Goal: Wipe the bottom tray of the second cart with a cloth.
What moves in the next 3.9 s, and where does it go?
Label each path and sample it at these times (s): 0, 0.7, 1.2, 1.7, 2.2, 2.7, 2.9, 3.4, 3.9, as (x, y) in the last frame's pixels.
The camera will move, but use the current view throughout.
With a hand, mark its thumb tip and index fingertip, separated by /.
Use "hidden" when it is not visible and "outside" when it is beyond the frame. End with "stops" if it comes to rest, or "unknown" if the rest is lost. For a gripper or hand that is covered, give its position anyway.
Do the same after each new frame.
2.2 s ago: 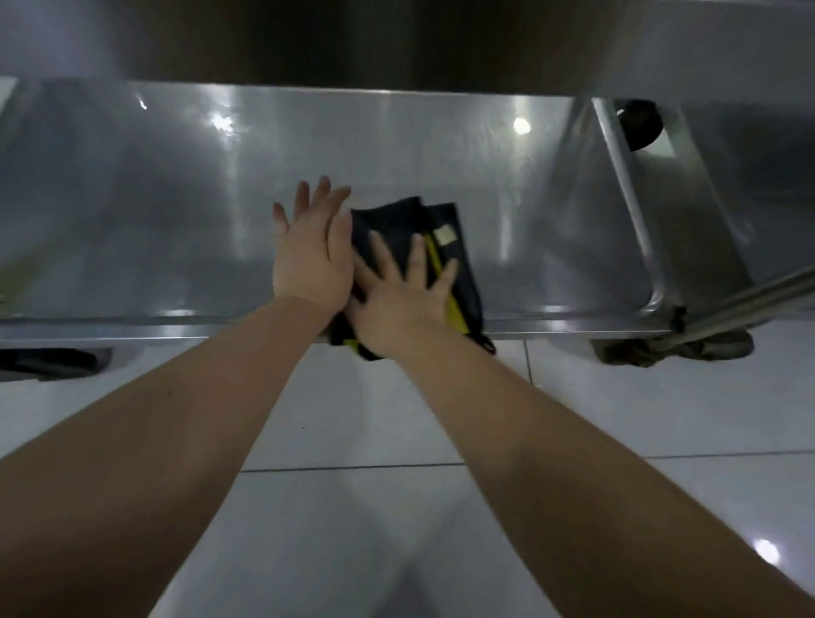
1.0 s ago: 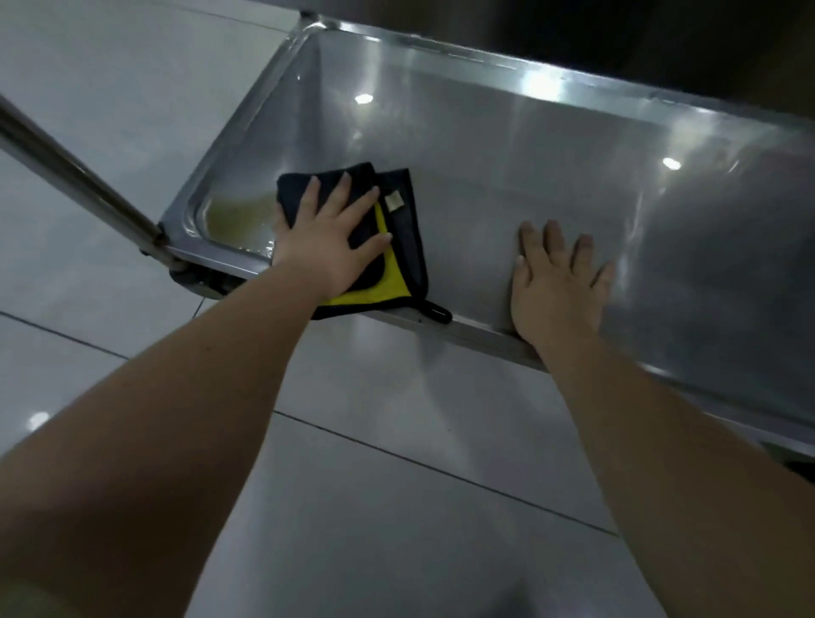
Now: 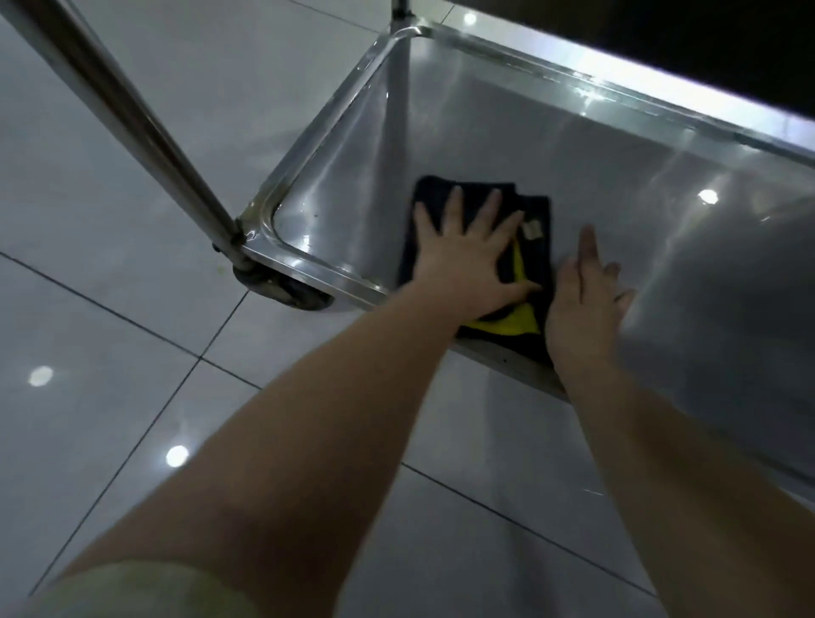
dark grey and yellow cloth: (479, 259) (363, 213) (332, 224) (444, 255) (328, 216) (455, 263) (382, 212) (496, 206) (385, 173)
left hand: (536, 281)/(519, 209) (415, 216)/(377, 155) (389, 206)/(311, 172) (528, 269)/(499, 219) (415, 208)/(358, 160) (510, 275)/(479, 207) (451, 211)/(406, 159) (553, 226)/(539, 165) (432, 184)/(411, 133)
right hand: (568, 259)/(581, 227) (560, 263)/(567, 243) (550, 265)/(559, 246) (533, 272)/(541, 244) (523, 269)/(538, 243) (542, 264)/(543, 245) (529, 268)/(542, 240) (535, 261)/(601, 224) (562, 254)/(600, 241)

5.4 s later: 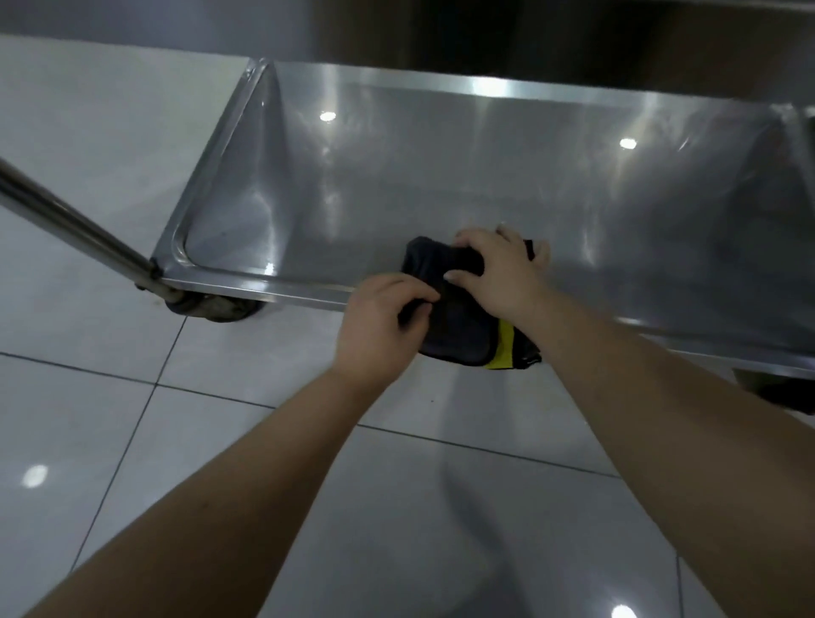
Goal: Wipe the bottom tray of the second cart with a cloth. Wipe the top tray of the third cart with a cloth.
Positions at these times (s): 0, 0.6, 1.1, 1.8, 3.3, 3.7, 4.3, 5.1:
dark grey and yellow cloth: (469, 303) (582, 320) outside hidden hidden hidden hidden hidden
left hand: (424, 306)/(429, 287) (536, 303)/(528, 299) outside unknown
right hand: (446, 265)/(450, 247) (603, 325)/(605, 296) outside unknown

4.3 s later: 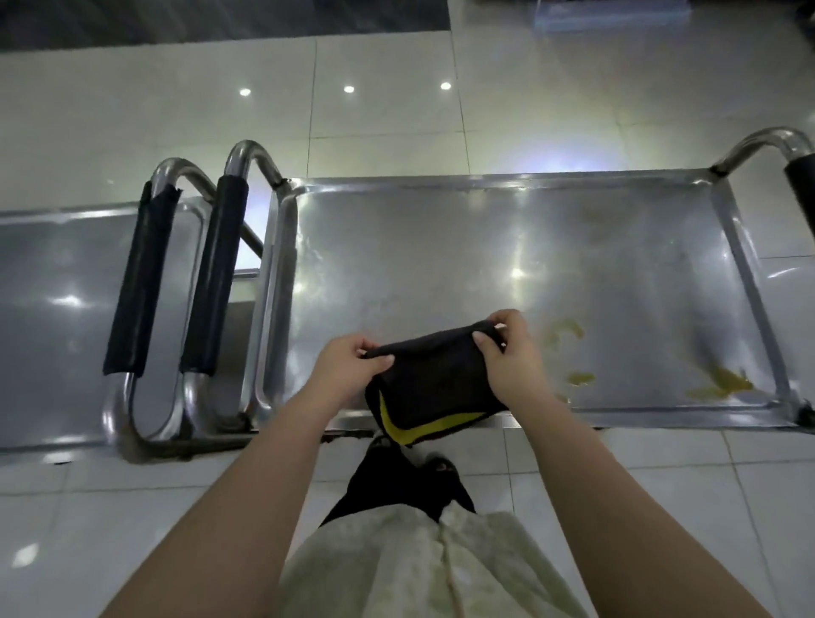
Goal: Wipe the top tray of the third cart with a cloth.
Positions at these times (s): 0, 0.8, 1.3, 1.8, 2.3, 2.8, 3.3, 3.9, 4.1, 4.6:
dark grey and yellow cloth: (437, 381) (375, 376) (306, 374) (321, 336) (326, 302) (344, 315) (383, 212) (399, 367) (412, 264) (419, 363)
left hand: (391, 359)/(383, 356) (262, 292)/(270, 262) (267, 302)/(280, 260) (262, 280)/(272, 233) (250, 207)/(256, 166) (258, 209)/(265, 178) (311, 277)/(320, 247) (344, 275)/(343, 248) (343, 268)/(343, 245) (341, 264)/(342, 239)
right hand: (479, 327)/(485, 322) (340, 398)/(332, 354) (269, 396)/(257, 358) (284, 353)/(277, 316) (296, 313)/(289, 281) (311, 332)/(305, 302) (356, 209)/(364, 183) (375, 384)/(363, 348) (388, 267)/(389, 237) (386, 382)/(387, 342)

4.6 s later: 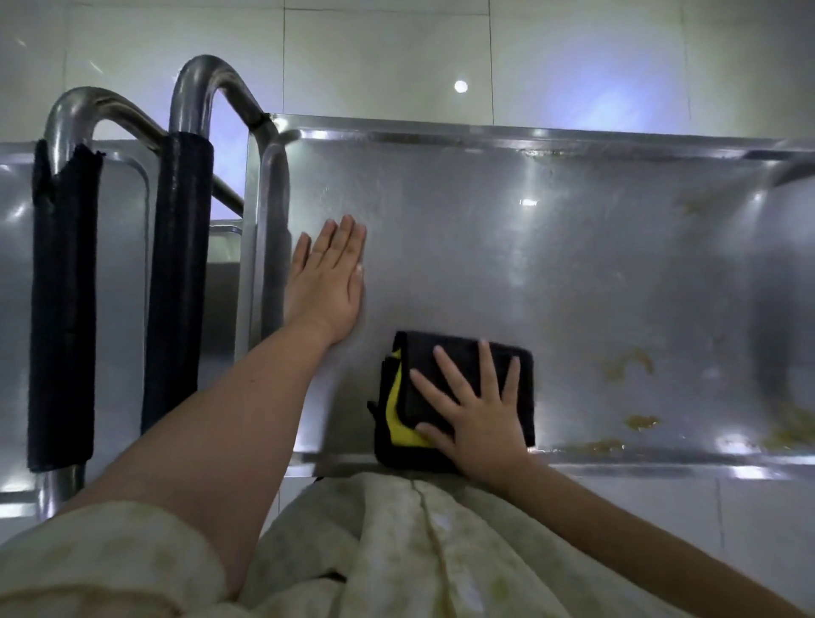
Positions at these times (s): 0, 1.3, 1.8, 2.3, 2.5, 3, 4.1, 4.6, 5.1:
dark grey and yellow cloth: (456, 401) (474, 428) (552, 215) (563, 428) (562, 304) (570, 379) (648, 303) (654, 305) (668, 244)
left hand: (355, 263)/(354, 223) (461, 277)/(468, 238) (463, 274)/(460, 236) (463, 275)/(464, 235) (467, 277)/(465, 237) (460, 275)/(464, 235) (558, 273)/(555, 230) (566, 267)/(563, 223) (561, 273)/(556, 227)
right hand: (415, 424)/(415, 370) (445, 438)/(450, 387) (523, 213)/(531, 168) (536, 452)/(520, 400) (537, 309)/(529, 260) (542, 401)/(537, 348) (623, 306)/(633, 260) (622, 308)/(637, 267) (650, 242)/(659, 198)

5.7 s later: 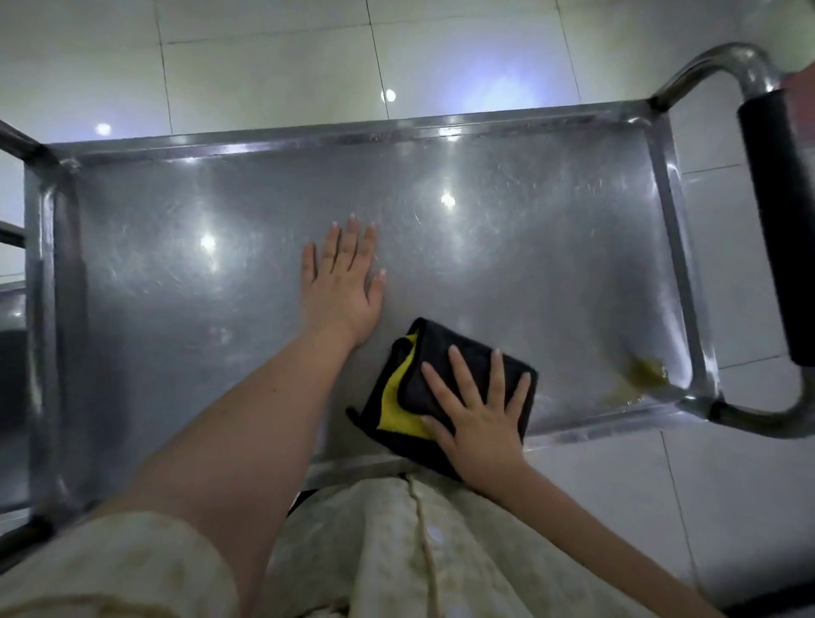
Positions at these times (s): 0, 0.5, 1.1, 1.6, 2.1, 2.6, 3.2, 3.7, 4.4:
dark grey and yellow cloth: (446, 396) (593, 376) (501, 402) (630, 399) (643, 321) (616, 387) (605, 331) (514, 303) (519, 319)
left hand: (375, 269)/(365, 225) (377, 275)/(365, 232) (443, 331)/(451, 289) (533, 326)/(533, 286) (534, 324)/(528, 285) (523, 327)/(516, 285) (523, 324)/(522, 289) (431, 254)/(419, 214) (433, 243)/(422, 204)
right hand: (420, 419)/(425, 368) (579, 361)/(610, 333) (475, 399)/(503, 360) (604, 396)/(638, 363) (615, 323)/(620, 275) (587, 406)/(581, 354) (575, 349)/(580, 300) (488, 323)/(476, 275) (486, 336)/(490, 293)

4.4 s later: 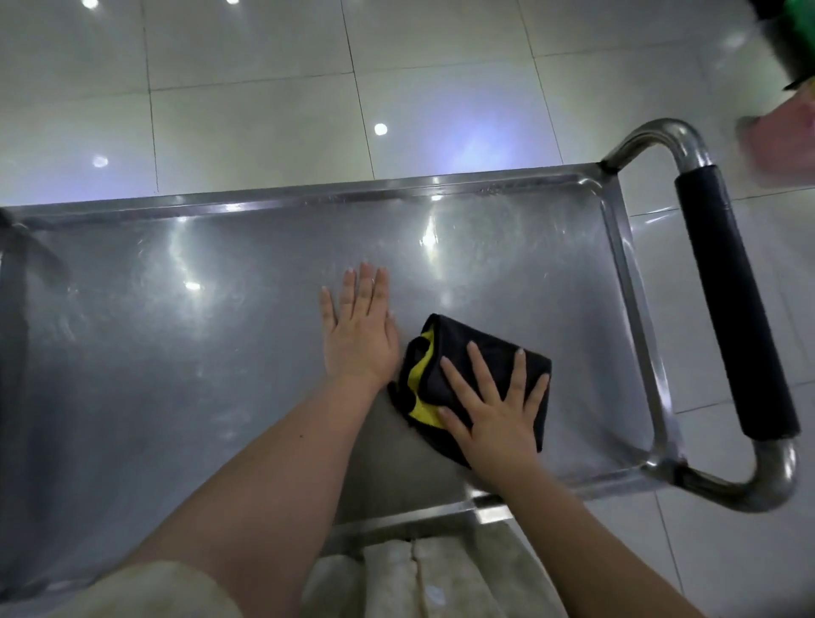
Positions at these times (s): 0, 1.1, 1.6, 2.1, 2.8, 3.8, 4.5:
dark grey and yellow cloth: (472, 389) (488, 396) (608, 363) (574, 439) (372, 466) (508, 492) outside
left hand: (386, 311)/(375, 271) (400, 310)/(388, 269) (401, 307)/(389, 267) (370, 383)/(370, 342) (275, 472)/(284, 421) (473, 447)/(484, 420) outside
right hand: (439, 407)/(444, 360) (460, 419)/(457, 369) (587, 366)/(596, 323) (552, 446)/(565, 398) (343, 488)/(349, 432) (553, 490)/(551, 461) outside

